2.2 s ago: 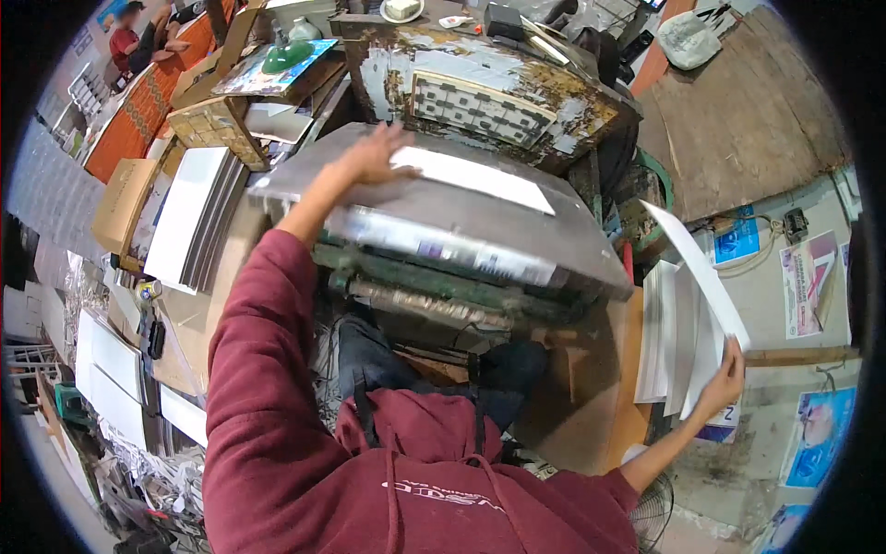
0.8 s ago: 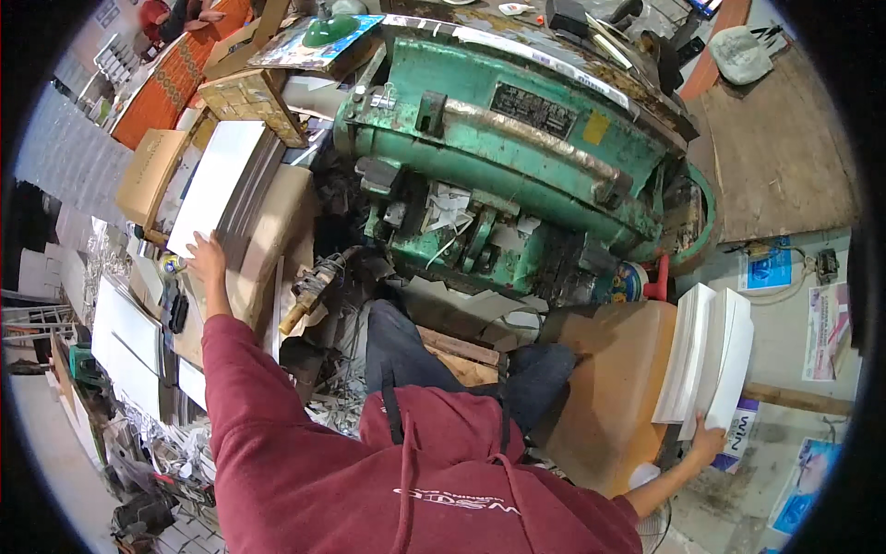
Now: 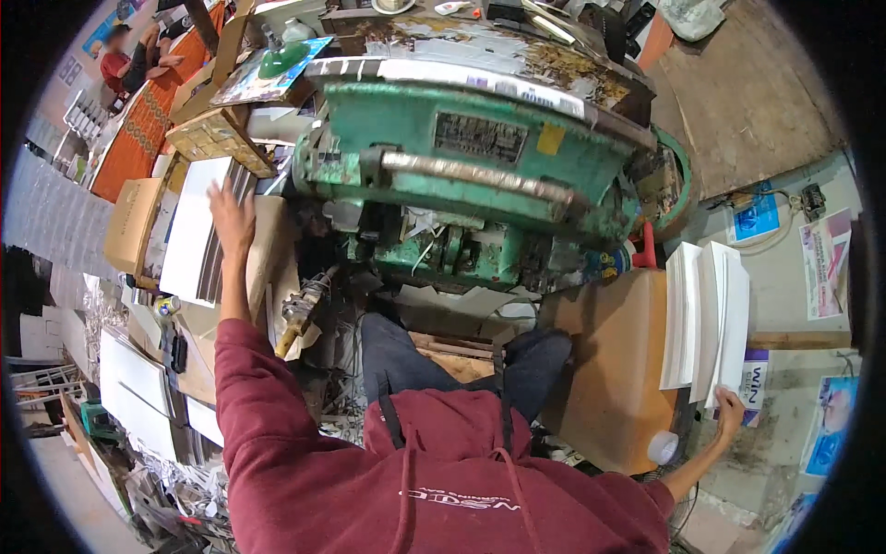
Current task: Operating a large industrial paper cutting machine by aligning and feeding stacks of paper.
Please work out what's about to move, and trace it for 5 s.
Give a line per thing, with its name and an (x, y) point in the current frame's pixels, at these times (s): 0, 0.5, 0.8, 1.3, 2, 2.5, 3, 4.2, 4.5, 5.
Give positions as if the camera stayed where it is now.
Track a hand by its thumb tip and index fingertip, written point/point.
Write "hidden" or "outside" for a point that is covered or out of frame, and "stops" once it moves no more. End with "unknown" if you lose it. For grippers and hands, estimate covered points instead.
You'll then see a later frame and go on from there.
white cardboard sheet: hidden (488, 188) (477, 248) (179, 222) (196, 224) stops
white cardboard sheet: (732, 323) (733, 326) (733, 322) (731, 317) (740, 334) (752, 328) (621, 198) (502, 305) (495, 309) (483, 299)
left hand: (248, 193)/(224, 177) (438, 187)/(430, 147) (432, 288)/(426, 232) (160, 295)/(158, 248) (201, 253)/(168, 260) (199, 274)/(173, 278) (241, 283)/(212, 270) (422, 249)/(417, 229) (422, 260)/(417, 233) (409, 254)/(403, 233)
right hand: (716, 391)/(720, 392) (728, 393)/(733, 389) (709, 394)/(721, 385) (713, 394)/(720, 383) (741, 409)/(748, 399) (762, 403)/(764, 393) (695, 291)/(688, 279) (637, 308)/(625, 305) (627, 299)/(619, 295) (608, 302)/(608, 293)

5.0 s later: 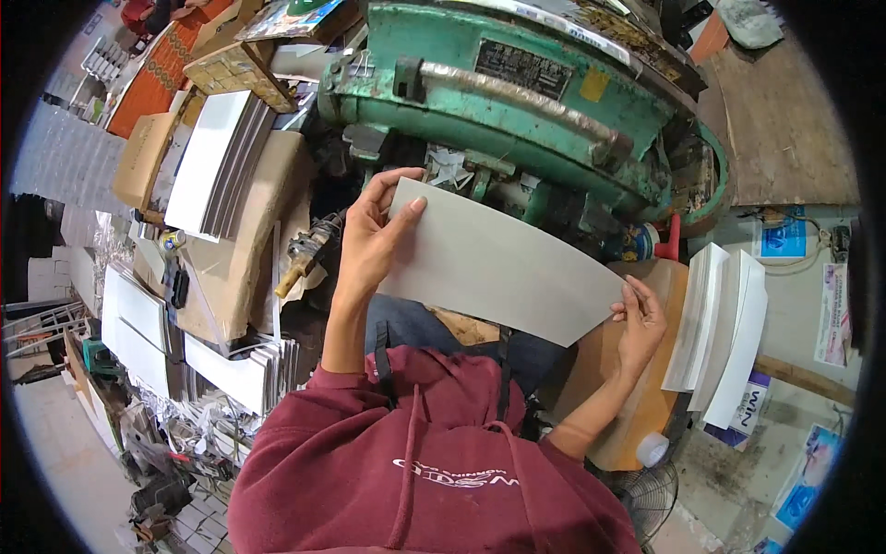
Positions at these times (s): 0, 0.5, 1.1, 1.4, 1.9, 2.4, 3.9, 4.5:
white cardboard sheet: (498, 260) (582, 135) (506, 146) hidden hidden hidden (199, 150) (205, 159)
white cardboard sheet: (741, 339) (741, 339) (741, 339) (741, 339) (741, 339) (745, 343) (501, 109) hidden
left hand: (424, 200)/(420, 176) (427, 128)/(438, 112) (386, 217)/(385, 184) (381, 208)/(375, 175) (438, 216)/(444, 190) (432, 224)/(437, 203) (156, 244)/(160, 193) (205, 223)/(187, 214)
right hand: (628, 287)/(630, 277) (710, 276)/(714, 265) (586, 205)/(598, 188) (694, 230)/(715, 216) (699, 411)/(715, 412) (703, 407)/(708, 411) (626, 174)/(656, 148) (699, 400)/(716, 407)

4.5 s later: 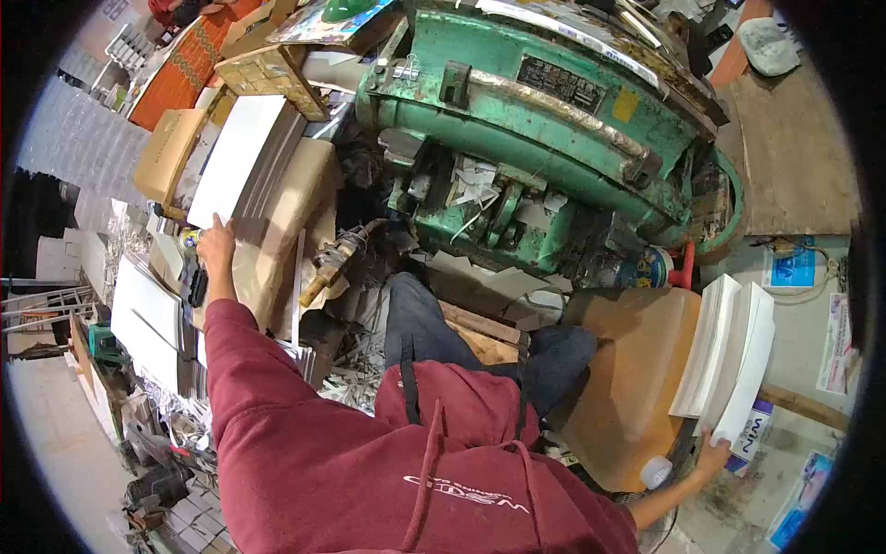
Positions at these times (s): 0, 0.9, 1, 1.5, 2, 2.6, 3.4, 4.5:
white cardboard sheet: hidden hidden hidden (550, 296) (221, 158) (236, 154) (279, 134) (279, 134)
white cardboard sheet: (748, 364) (764, 383) (765, 392) (585, 236) (542, 133) hidden hidden (319, 143)
white cardboard sheet: hidden hidden hidden (752, 360) (752, 360) (752, 360) (759, 371) (556, 150)
left hand: (231, 224)/(212, 213) (504, 132)/(519, 89) (539, 114)/(552, 70) (448, 308)/(471, 262) (189, 231)/(196, 189) (237, 213)/(201, 204) (411, 122)/(396, 79) (218, 245)/(239, 190)
right hand: (709, 428)/(725, 434) (736, 445)/(735, 443) (754, 449)/(755, 446) (674, 286)/(670, 279) (656, 189)/(677, 169) (715, 424)/(730, 426) (724, 430)/(724, 429) (645, 191)/(646, 168)

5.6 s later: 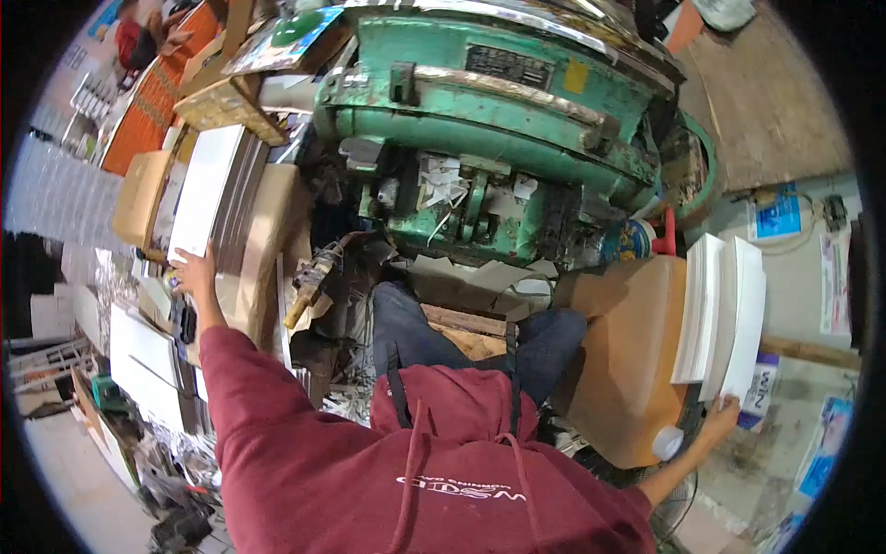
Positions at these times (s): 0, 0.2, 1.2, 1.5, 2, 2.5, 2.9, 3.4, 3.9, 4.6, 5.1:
white cardboard sheet: hidden hidden (499, 258) (275, 184) (208, 200) (204, 193) stops
white cardboard sheet: (746, 319) (747, 317) (748, 319) (751, 332) (754, 327) (752, 323) (800, 275) (540, 197) (492, 165) hidden hidden
left hand: (209, 244)/(174, 251) (225, 220)/(194, 210) (413, 301)/(426, 241) (185, 296)/(193, 239) (213, 256)/(176, 261) (224, 225)/(188, 209) (364, 241)/(357, 208) (400, 329)/(380, 317) (402, 331)/(380, 312) (415, 315)/(405, 298) (450, 313)/(445, 291)
right hand: (719, 395)/(728, 397) (724, 395)/(725, 398) (701, 385)/(741, 379) (723, 421)/(741, 409) (743, 425)/(754, 409) (763, 409)/(770, 401) (816, 384)/(813, 373) (660, 249)/(653, 234) (583, 199)/(609, 179) (724, 419)/(737, 406) (726, 389)/(737, 374)

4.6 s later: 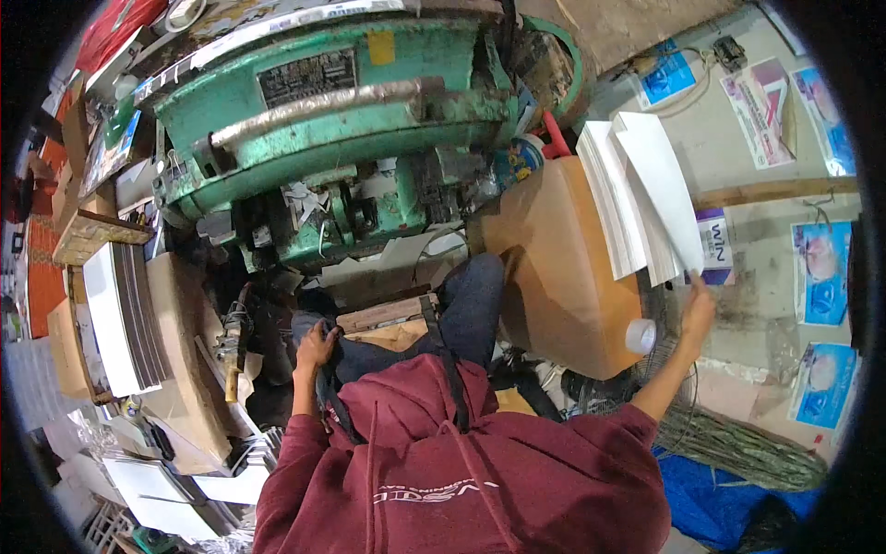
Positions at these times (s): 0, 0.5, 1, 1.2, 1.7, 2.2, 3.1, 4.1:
white cardboard sheet: hidden hidden hidden (331, 111) (339, 226) (87, 339) (114, 324) (114, 324)
white cardboard sheet: (664, 191) (657, 177) (660, 181) (665, 175) (669, 136) (641, 66) (431, 331) (367, 182)
left hand: (333, 331)/(319, 320) (356, 318)/(344, 298) (364, 277)/(360, 245) (338, 210)/(339, 170) (311, 292)/(292, 242) (119, 381)/(98, 361) (357, 330)/(313, 221) (296, 230)/(272, 207)
right hand: (687, 289)/(696, 270) (675, 259)/(679, 240) (672, 256)/(678, 239) (686, 258)/(688, 245) (753, 229)/(756, 217) (761, 195)/(760, 184) (554, 273)/(564, 263) (500, 190)/(494, 178)

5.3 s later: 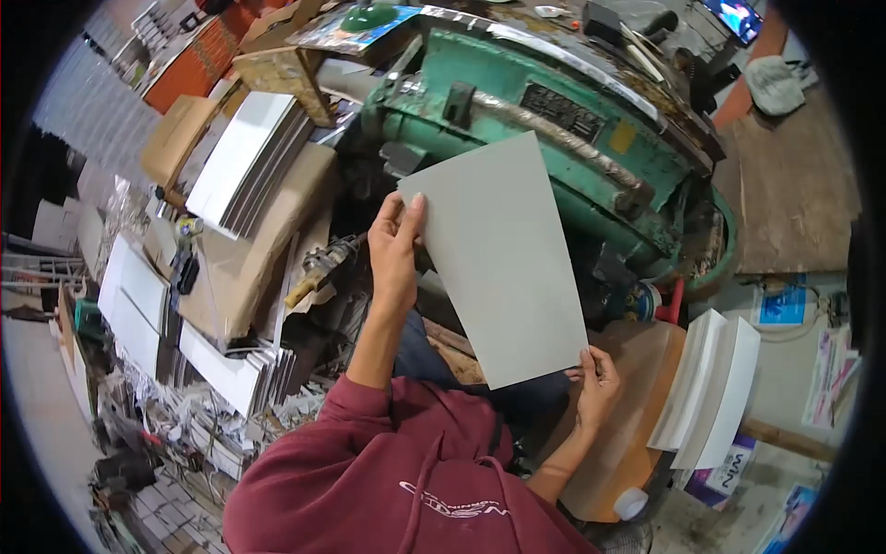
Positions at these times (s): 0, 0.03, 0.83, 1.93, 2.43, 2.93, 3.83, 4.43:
white cardboard sheet: (501, 256) (500, 257) (547, 231) (543, 175) hidden hidden (533, 200) (323, 200)
white cardboard sheet: (731, 392) (731, 392) (731, 392) (731, 392) (731, 392) (744, 392) (689, 276) (530, 189)
left hand: (418, 201)/(420, 197) (417, 200)/(420, 195) (444, 183)/(437, 163) (416, 338)/(411, 313) (391, 325)/(384, 311) (401, 325)/(395, 312) (481, 211)/(479, 175) (210, 263)/(228, 219)
right hand: (586, 349)/(584, 345) (584, 349)/(583, 345) (648, 354)/(645, 345) (619, 232)/(636, 205) (701, 428)/(721, 434) (697, 460)/(700, 463) (724, 390)/(728, 375) (602, 244)/(618, 225)

